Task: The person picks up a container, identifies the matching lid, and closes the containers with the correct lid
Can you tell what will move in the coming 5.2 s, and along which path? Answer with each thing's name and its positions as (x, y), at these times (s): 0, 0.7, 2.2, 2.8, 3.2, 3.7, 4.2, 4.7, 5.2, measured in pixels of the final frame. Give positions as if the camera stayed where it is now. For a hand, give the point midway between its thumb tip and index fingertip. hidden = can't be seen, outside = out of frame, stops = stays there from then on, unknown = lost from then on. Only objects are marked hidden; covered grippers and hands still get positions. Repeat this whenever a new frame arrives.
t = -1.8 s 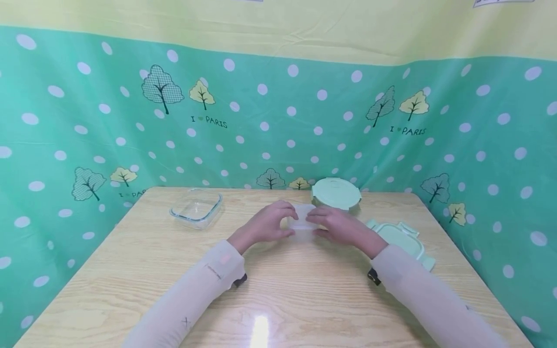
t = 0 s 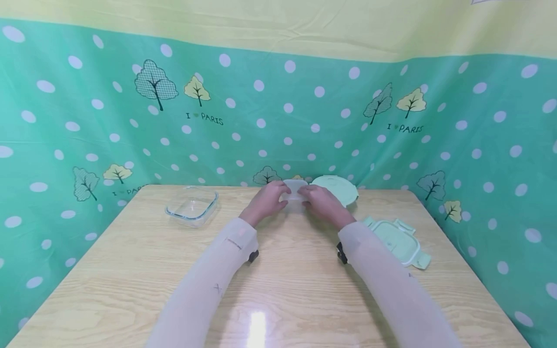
left hand: (286, 198) (288, 195) (240, 182) (188, 186) (171, 193) (172, 196) (172, 198) stops

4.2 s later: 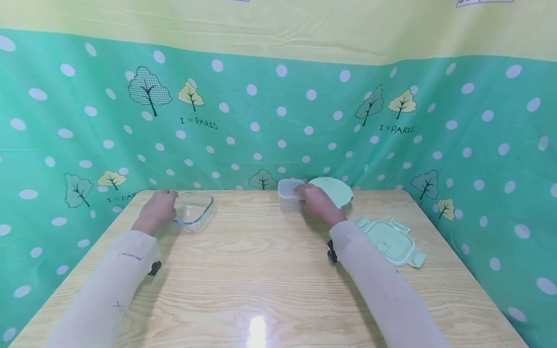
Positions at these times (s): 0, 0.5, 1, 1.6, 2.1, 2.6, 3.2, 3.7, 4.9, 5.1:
square glass container: (190, 212) (189, 211) (192, 213) (198, 214) (205, 217) (213, 220) (226, 223) (234, 225) (253, 231) (256, 232)
left hand: (167, 202) (167, 203) (171, 204) (176, 206) (183, 207) (190, 210) (203, 215) (208, 217) (228, 225) (232, 226)

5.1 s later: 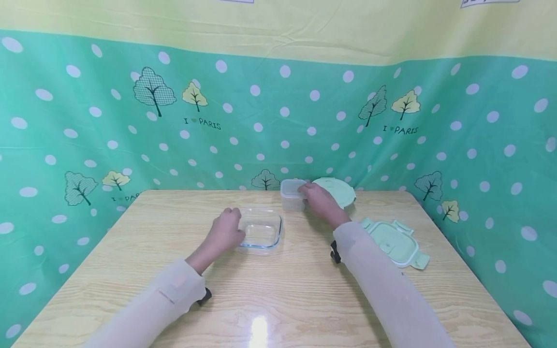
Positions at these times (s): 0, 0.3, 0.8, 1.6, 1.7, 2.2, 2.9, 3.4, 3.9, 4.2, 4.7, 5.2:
square glass container: (260, 231) (265, 232) (272, 234) (280, 235) (281, 236) (286, 236) stops
left hand: (235, 226) (240, 229) (247, 232) (253, 235) (254, 236) (260, 234) (262, 233) (261, 225) stops
right hand: (298, 196) (298, 196) (298, 196) (300, 196) (299, 196) (299, 196) (302, 194) (316, 194) (345, 199) (363, 202) (391, 201) (402, 216)

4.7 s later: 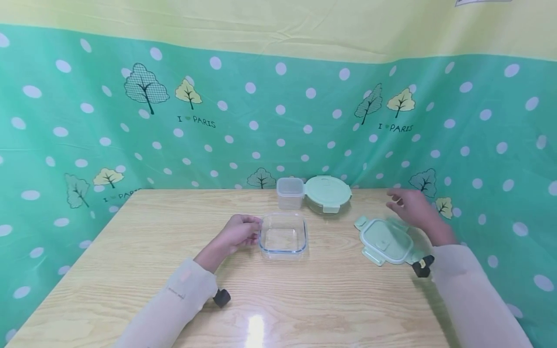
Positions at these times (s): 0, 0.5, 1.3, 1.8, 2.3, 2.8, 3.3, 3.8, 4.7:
square pale green lid with locking flaps: (386, 240) (386, 240) (385, 239) (385, 239) (384, 236) (383, 233) (383, 222) (371, 197) (326, 175)
right hand: (386, 200) (396, 214) (394, 224) (394, 225) (394, 217) (395, 210) (397, 196) (390, 175) (353, 162)

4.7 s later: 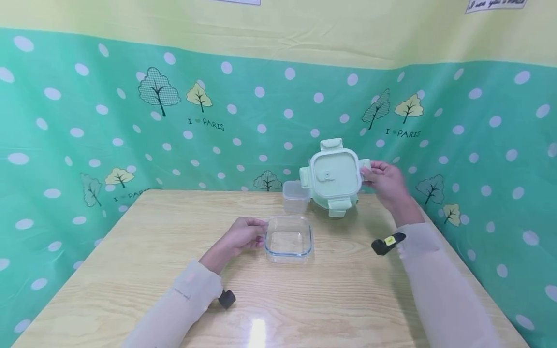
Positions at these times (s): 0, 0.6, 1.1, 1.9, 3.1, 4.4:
square pale green lid with locking flaps: (335, 177) (312, 173) (298, 177) (289, 184) (287, 184) (289, 191)
left hand: (263, 229) (258, 202) (264, 178) (257, 178) (253, 182) (252, 193)
right hand: (360, 166) (337, 170) (323, 175) (314, 182) (317, 187) (318, 195)

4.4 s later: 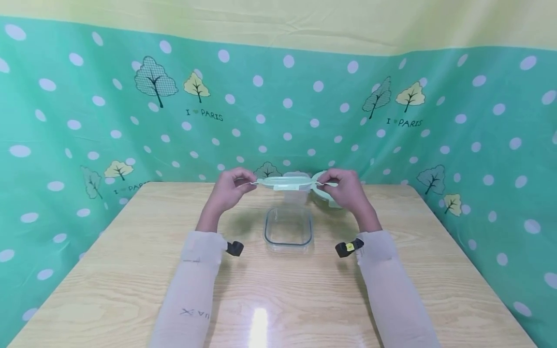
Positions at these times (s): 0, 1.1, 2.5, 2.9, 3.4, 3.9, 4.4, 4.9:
square pale green lid with locking flaps: (288, 183) (288, 199) (287, 222) stops
left hand: (252, 185) (251, 202) (249, 225) (248, 227) (249, 229) (250, 233) (252, 234) (258, 229)
right hand: (317, 186) (320, 203) (317, 228) (318, 229) (318, 231) (318, 233) (311, 230) (310, 228)

